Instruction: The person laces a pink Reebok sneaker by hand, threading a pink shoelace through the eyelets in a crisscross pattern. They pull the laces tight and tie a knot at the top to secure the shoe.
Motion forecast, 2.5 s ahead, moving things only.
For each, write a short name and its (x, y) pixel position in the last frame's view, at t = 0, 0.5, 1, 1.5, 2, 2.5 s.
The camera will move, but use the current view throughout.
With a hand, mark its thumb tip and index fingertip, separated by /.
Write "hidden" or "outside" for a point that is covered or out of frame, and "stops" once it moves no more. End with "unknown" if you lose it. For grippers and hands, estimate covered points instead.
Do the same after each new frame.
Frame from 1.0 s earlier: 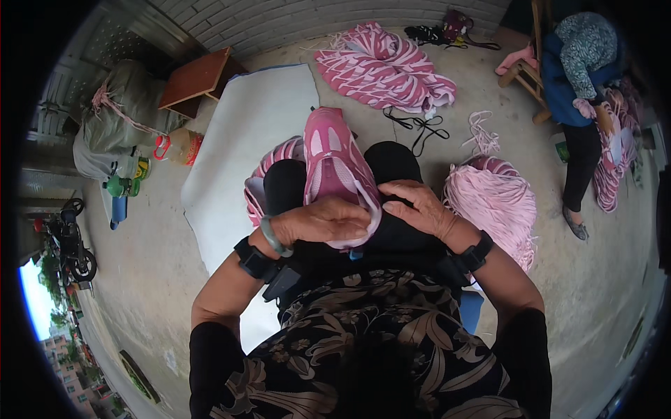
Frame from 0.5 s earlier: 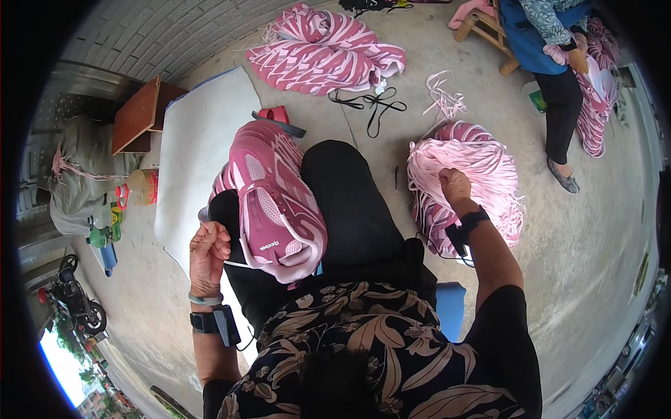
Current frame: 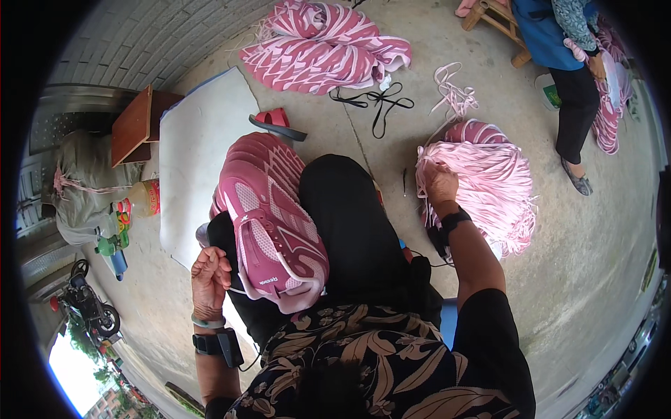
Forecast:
pink shoelace: hidden (357, 264) (335, 204) (260, 249) (267, 226) (261, 213)
left hand: (210, 252)/(220, 253) (230, 319)/(291, 262) (200, 281)/(207, 280) (257, 257)/(253, 252) (254, 238)/(254, 236) (253, 225)/(243, 222)
right hand: (426, 174)/(426, 167) (260, 326)/(260, 320) (539, 135)/(541, 136) (265, 248)/(271, 241) (266, 203)/(267, 196) (269, 207)/(272, 207)

